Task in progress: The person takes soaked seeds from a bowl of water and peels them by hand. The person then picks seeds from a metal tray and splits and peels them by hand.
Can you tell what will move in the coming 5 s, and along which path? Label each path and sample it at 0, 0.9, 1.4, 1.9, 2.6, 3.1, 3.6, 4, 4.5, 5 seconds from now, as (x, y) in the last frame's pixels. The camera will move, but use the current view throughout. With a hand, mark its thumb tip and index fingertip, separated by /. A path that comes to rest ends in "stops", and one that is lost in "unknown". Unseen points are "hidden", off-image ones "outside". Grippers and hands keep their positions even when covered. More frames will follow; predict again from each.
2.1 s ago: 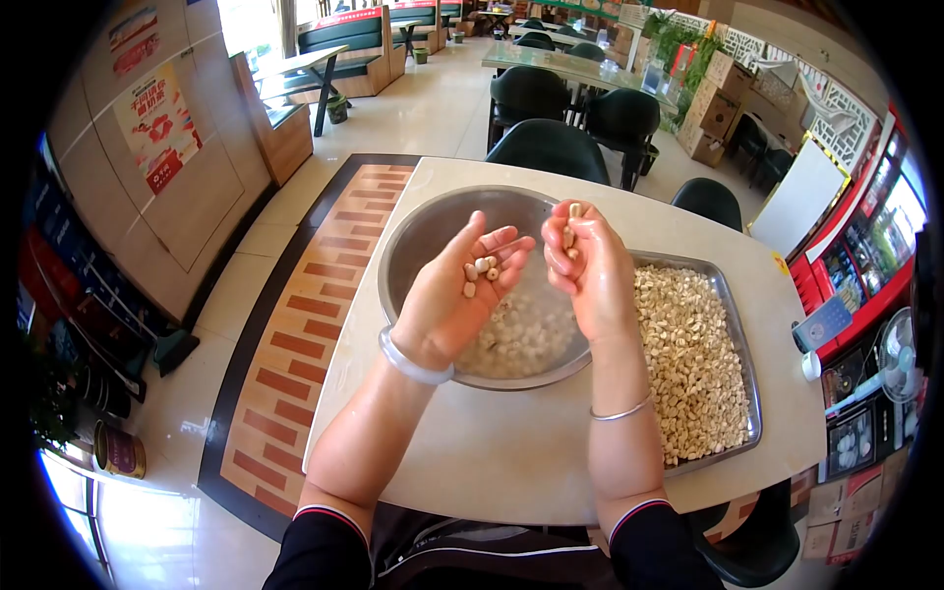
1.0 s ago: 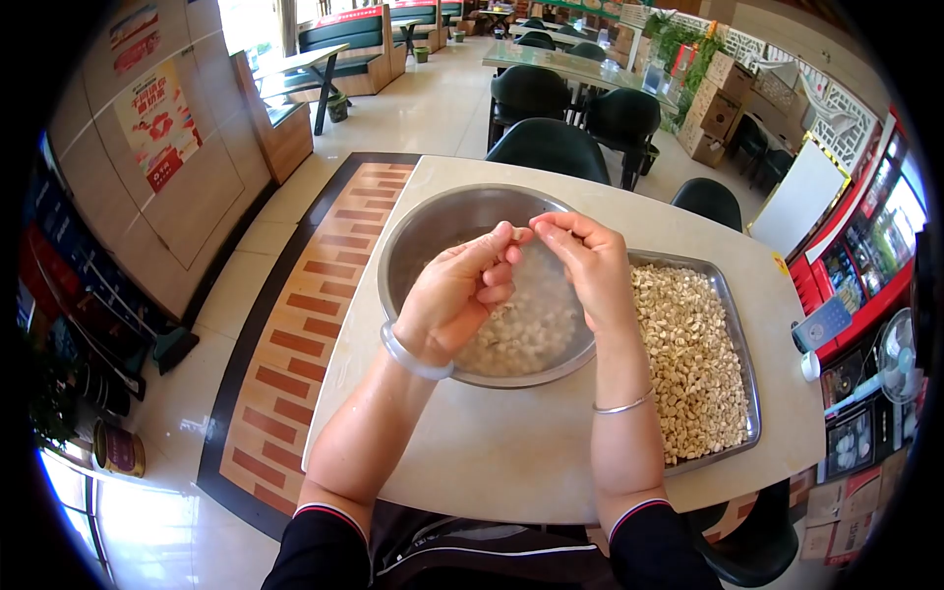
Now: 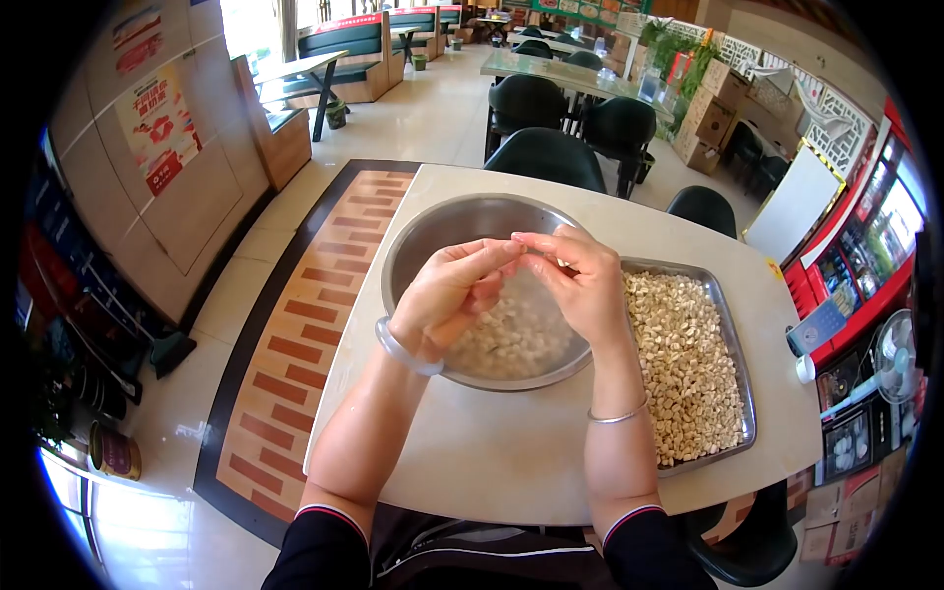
small handful of pale seeds: (473, 278) (484, 275) (495, 288) (483, 277) (494, 286) (491, 288) (489, 290) (487, 291) hidden hidden
left hand: (503, 244)/(512, 263) (472, 218)/(520, 233) (493, 237)/(529, 247) (484, 254)/(510, 238) (494, 241)/(518, 249) (505, 236)/(521, 254) (484, 224)/(516, 252) (467, 226)/(521, 247) (496, 233)/(510, 244) (506, 244)/(515, 272)
right hand: (527, 262)/(522, 239) (588, 209)/(568, 220) (509, 265)/(510, 260) (537, 303)/(540, 302) (516, 256)/(514, 245) (530, 243)/(523, 233) (531, 243)/(522, 245) (513, 272)/(511, 265) (530, 246)/(521, 231) (529, 254)/(522, 237)

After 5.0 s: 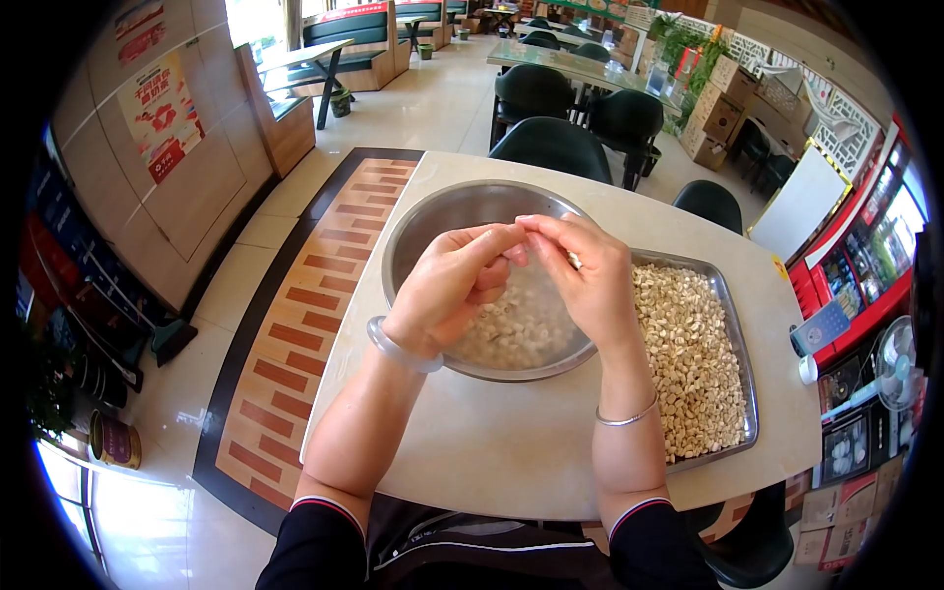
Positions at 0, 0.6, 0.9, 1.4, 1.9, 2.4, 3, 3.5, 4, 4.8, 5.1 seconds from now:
small handful of pale seeds: hidden hidden hidden hidden hidden hidden hidden (637, 369) (498, 318) hidden hidden
left hand: (510, 229)/(519, 258) (515, 239)/(527, 259) (508, 230)/(527, 246) (511, 232)/(522, 246) (507, 224)/(513, 238) (484, 211)/(500, 212) (718, 320)/(711, 325) (636, 309)/(668, 316) (517, 275)/(528, 302) (477, 224)/(491, 222) (518, 232)/(532, 230)
right hand: (534, 239)/(526, 222) (543, 252)/(535, 231) (546, 233)/(533, 227) (534, 235)/(520, 218) (524, 245)/(522, 222) (539, 310)/(533, 308) (728, 306)/(713, 302) (707, 372)/(702, 352) (546, 304)/(558, 266) (529, 276)/(518, 266) (537, 241)/(537, 220)

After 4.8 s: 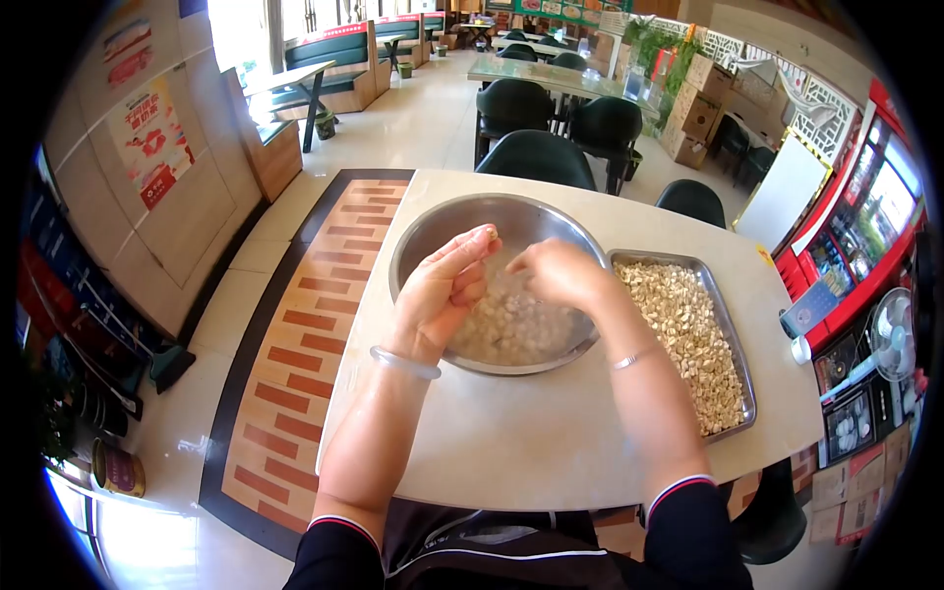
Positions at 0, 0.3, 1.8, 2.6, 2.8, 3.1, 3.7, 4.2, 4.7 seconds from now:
small handful of pale seeds: hidden hidden hidden (430, 403) (434, 411) hidden hidden hidden (535, 461)
large handful of soaked round seeds: hidden hidden hidden (547, 263) (549, 258) (546, 266) (560, 279) (576, 295) (583, 432)
left hand: (479, 233)/(490, 230) (516, 238)/(527, 236) (401, 299)/(412, 306) (426, 338)/(442, 348) (430, 344)/(447, 358) (468, 359)/(478, 393) (432, 365)/(451, 396) (466, 398)/(475, 412) (518, 430)/(545, 415)
right hand: (526, 279)/(515, 271) (533, 245)/(532, 226) (504, 310)/(492, 296) (532, 238)/(514, 250) (536, 229)/(516, 242) (523, 261)/(513, 268) (514, 288)/(516, 288) (579, 256)/(555, 264) (603, 405)/(587, 398)

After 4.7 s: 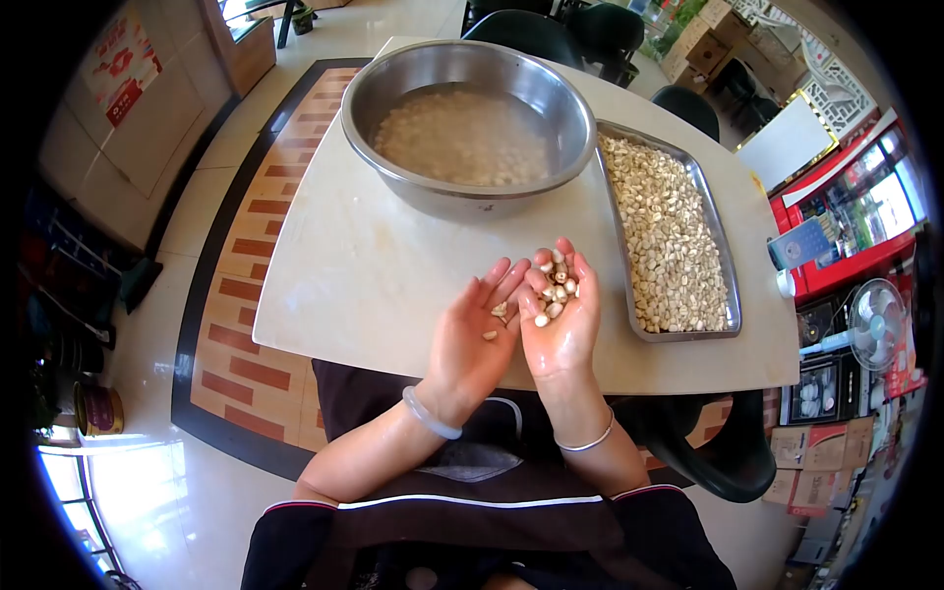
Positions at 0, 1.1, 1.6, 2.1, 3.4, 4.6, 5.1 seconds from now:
large handful of soaked round seeds: (555, 286) (524, 290) (496, 288) (554, 269) (661, 239) hidden hidden
left hand: (477, 279)/(510, 264) (499, 260)/(532, 255) (480, 254)/(513, 240) (542, 241)/(569, 238) (682, 236)/(678, 245) (678, 253)/(681, 258) (679, 230)/(681, 237)
right hand: (580, 255)/(561, 243) (537, 260)/(520, 280) (558, 237)/(552, 217) (562, 289)/(577, 274) (692, 244)/(697, 231) (516, 112)/(483, 108) (693, 239)/(688, 219)

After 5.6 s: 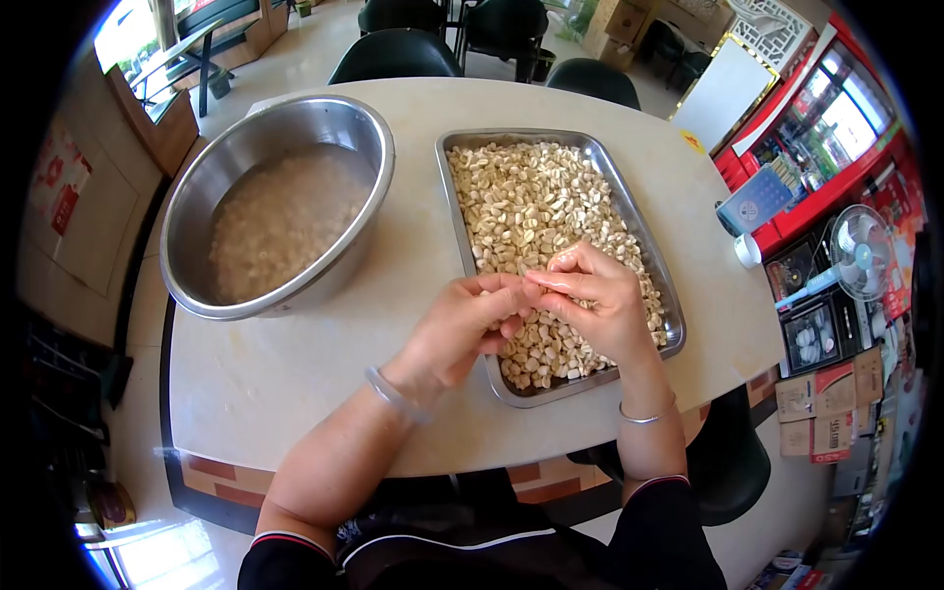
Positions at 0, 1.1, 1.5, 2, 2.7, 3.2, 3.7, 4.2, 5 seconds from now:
rectangular metal tray of split seeds: (555, 260) (555, 260) (555, 260) (547, 257) (495, 255) stops
large handful of soaked round seeds: hidden (497, 309) (487, 298) (470, 305) (431, 279) (449, 271) (453, 269) (461, 292) (471, 288)
left hand: (531, 287)/(534, 301) (497, 270)/(531, 277) (529, 290)/(529, 303) (487, 259)/(507, 271) (446, 228)/(469, 230) (492, 257)/(499, 263) (487, 248)/(499, 257) (476, 234)/(501, 265) (463, 222)/(507, 257)
right hand: (541, 296)/(536, 272) (533, 304)/(530, 292) (537, 298)/(538, 281) (501, 404)/(504, 372) (451, 364)/(451, 342) (498, 268)/(494, 243) (530, 259)/(520, 224) (499, 275)/(501, 260) (505, 278)/(505, 245)

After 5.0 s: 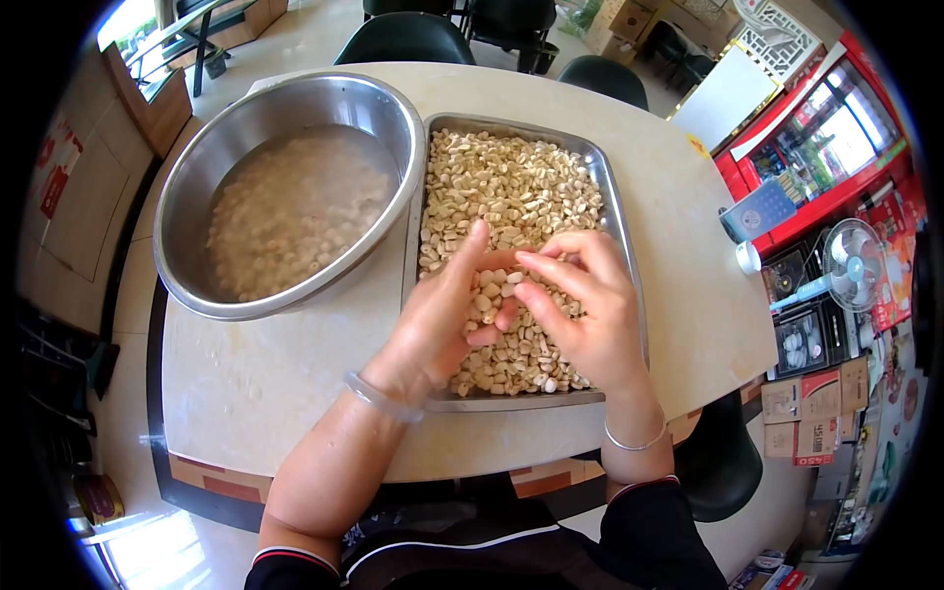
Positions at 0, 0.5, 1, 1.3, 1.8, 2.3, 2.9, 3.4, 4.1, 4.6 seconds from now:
left hand: (489, 223)/(529, 260) (505, 248)/(532, 279) (527, 269)/(528, 273) (529, 269)/(529, 278) (525, 275)/(528, 285) (519, 277)/(520, 288) (485, 246)/(529, 261) (500, 252)/(523, 278) (532, 270)/(536, 285) (521, 270)/(526, 286)
right hand: (531, 286)/(534, 250) (520, 293)/(521, 276) (537, 283)/(538, 256) (539, 284)/(539, 257) (546, 286)/(538, 266) (538, 291)/(533, 252) (508, 312)/(518, 293) (521, 302)/(516, 272) (549, 285)/(547, 258) (542, 292)/(548, 278)

